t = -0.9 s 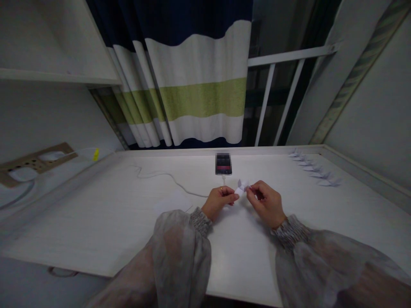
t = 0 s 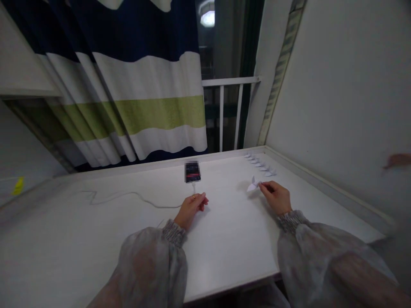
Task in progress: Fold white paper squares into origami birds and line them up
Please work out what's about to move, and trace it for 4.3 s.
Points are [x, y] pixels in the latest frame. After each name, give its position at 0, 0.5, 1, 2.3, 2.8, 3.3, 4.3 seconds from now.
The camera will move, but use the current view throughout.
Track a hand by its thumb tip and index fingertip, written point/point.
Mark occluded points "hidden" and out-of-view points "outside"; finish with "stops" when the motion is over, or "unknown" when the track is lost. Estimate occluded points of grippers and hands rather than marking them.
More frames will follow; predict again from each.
white origami bird: [253, 186] [282, 180] [278, 178] stops
white paper square: [139, 223] [139, 223] [139, 223] [139, 223] [139, 223] [139, 223] [133, 241]
left hand: [205, 193]/[207, 202] [212, 199]/[211, 208] [213, 201]/[212, 208] [214, 201]/[213, 208] [214, 201]/[212, 208] [211, 199]/[210, 206] [162, 219]/[154, 214]
right hand: [260, 185]/[259, 186] [289, 178]/[289, 178] [284, 177]/[284, 179] [281, 178]/[281, 178] [295, 170]/[295, 171] [221, 186]/[221, 192] [204, 198]/[205, 204]

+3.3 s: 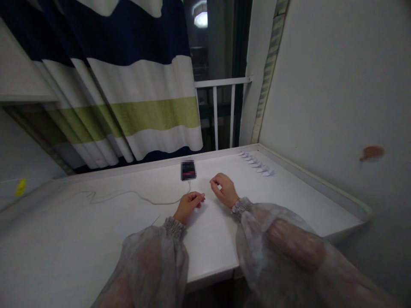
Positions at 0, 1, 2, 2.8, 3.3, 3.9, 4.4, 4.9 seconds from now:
white paper square: [136, 224] [134, 234] [145, 217] [197, 192] [199, 196] [198, 195] [199, 200] [203, 197]
left hand: [204, 195]/[204, 202] [159, 215]/[151, 211] [145, 208]/[145, 208] [186, 181]/[188, 185] [194, 194]/[193, 194] [193, 191]/[197, 192] [200, 198]/[197, 196] [198, 194]/[195, 194]
right hand: [213, 183]/[213, 188] [198, 194]/[199, 200] [197, 198]/[199, 204] [200, 190]/[201, 190] [203, 194]/[201, 193] [205, 194]/[199, 191] [203, 194]/[196, 192] [202, 193]/[205, 198]

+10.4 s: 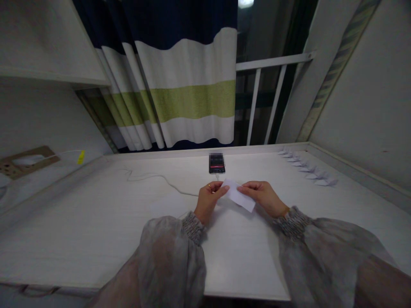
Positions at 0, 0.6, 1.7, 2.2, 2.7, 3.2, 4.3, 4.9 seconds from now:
white paper square: [238, 196] [233, 198] [232, 197] [233, 199] [233, 203] [234, 208] [234, 207] [231, 199]
left hand: [229, 187]/[228, 185] [227, 188]/[225, 188] [224, 187]/[223, 186] [228, 191]/[227, 188] [231, 195]/[231, 196] [233, 198]/[233, 198] [234, 198]/[233, 198] [229, 193]/[228, 193]
right hand: [237, 189]/[238, 193] [237, 191]/[236, 196] [238, 190]/[237, 196] [238, 194]/[239, 200] [238, 195]/[239, 201] [235, 198]/[234, 202] [235, 197]/[234, 201] [242, 187]/[241, 189]

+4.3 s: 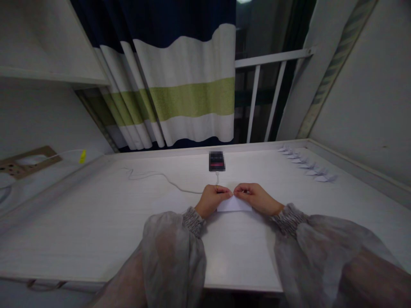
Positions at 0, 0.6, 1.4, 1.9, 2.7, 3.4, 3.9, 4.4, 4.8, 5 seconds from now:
white paper square: [234, 204] [230, 196] [232, 176] [234, 190] [235, 189] [237, 187] [238, 188] [240, 192] [243, 195] [243, 196]
left hand: [233, 194]/[233, 195] [228, 189]/[227, 189] [222, 180]/[221, 180] [230, 185]/[228, 184] [231, 187]/[231, 185] [235, 190]/[231, 188] [234, 189]/[232, 188] [235, 191]/[230, 193] [237, 193]/[232, 195] [240, 195]/[236, 195]
right hand: [235, 193]/[234, 197] [241, 183]/[241, 186] [238, 181]/[238, 183] [235, 190]/[235, 194] [244, 191]/[230, 181] [240, 184]/[239, 188] [240, 184]/[240, 189] [241, 184]/[240, 190] [242, 183]/[244, 191] [240, 184]/[243, 193]

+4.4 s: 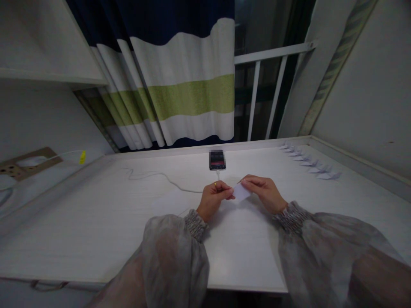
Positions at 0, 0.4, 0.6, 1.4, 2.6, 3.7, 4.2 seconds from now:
white paper square: [241, 192] [243, 194] [244, 196] [240, 195] [232, 193] [229, 186] [230, 189]
left hand: [235, 190]/[230, 192] [237, 192]/[233, 195] [240, 195]/[237, 194] [237, 189]/[235, 192] [227, 182]/[225, 186] [225, 177]/[228, 183] [229, 183]/[229, 183]
right hand: [242, 183]/[241, 189] [242, 182]/[245, 190] [241, 183]/[244, 192] [239, 184]/[241, 193] [244, 185]/[244, 192] [232, 195]/[229, 182] [240, 183]/[229, 185]

